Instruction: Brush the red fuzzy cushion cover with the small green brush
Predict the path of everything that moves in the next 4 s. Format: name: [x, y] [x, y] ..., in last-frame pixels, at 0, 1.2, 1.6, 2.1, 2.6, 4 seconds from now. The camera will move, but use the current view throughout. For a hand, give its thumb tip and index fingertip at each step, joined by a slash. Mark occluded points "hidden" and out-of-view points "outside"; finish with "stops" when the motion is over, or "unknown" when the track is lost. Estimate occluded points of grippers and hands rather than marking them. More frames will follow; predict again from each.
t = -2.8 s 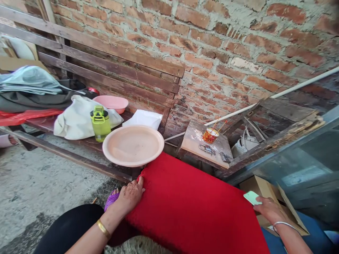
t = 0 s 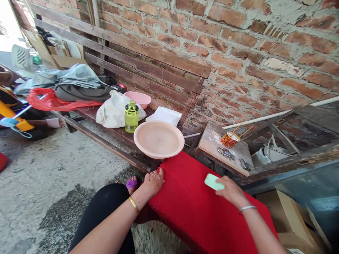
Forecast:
small green brush: [214, 182] [258, 213] [183, 174] [254, 218] [231, 200] hidden
right hand: [219, 192]/[216, 184] [264, 225]/[258, 216] [188, 185]/[185, 173] [259, 231]/[253, 220] [237, 211]/[232, 201] unknown

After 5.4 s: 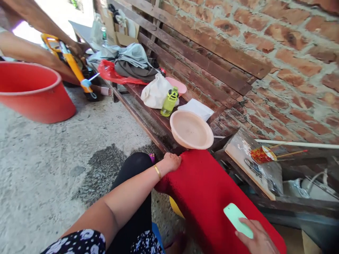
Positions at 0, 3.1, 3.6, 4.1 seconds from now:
small green brush: [238, 221] hidden hidden [202, 193]

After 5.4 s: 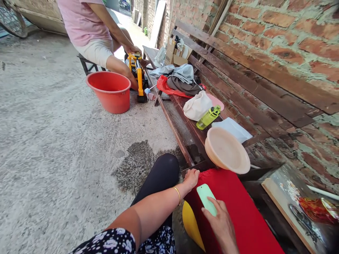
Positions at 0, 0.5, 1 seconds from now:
small green brush: [207, 200] [219, 213] [235, 234]
left hand: [198, 171]/[199, 173] [202, 176]/[202, 175] [204, 182]/[205, 176]
right hand: [206, 207]/[207, 198] [218, 220]/[218, 212] [235, 241]/[234, 231]

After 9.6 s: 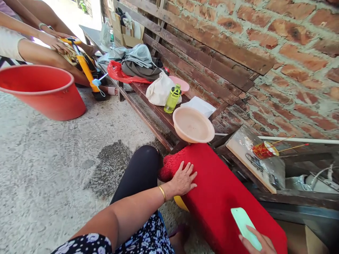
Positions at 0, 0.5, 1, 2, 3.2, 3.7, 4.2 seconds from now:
small green brush: hidden [215, 188] [233, 203] [277, 239] [248, 198] [236, 180] hidden
left hand: [197, 186]/[197, 173] [195, 172]/[195, 164] [194, 174]/[194, 166] [193, 176]/[194, 168] [192, 178]/[193, 170] stops

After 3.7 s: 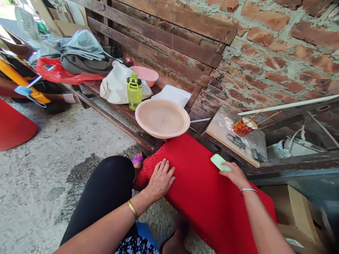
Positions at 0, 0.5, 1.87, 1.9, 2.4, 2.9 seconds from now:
small green brush: [221, 164] hidden [238, 188] [229, 184] [234, 197] hidden

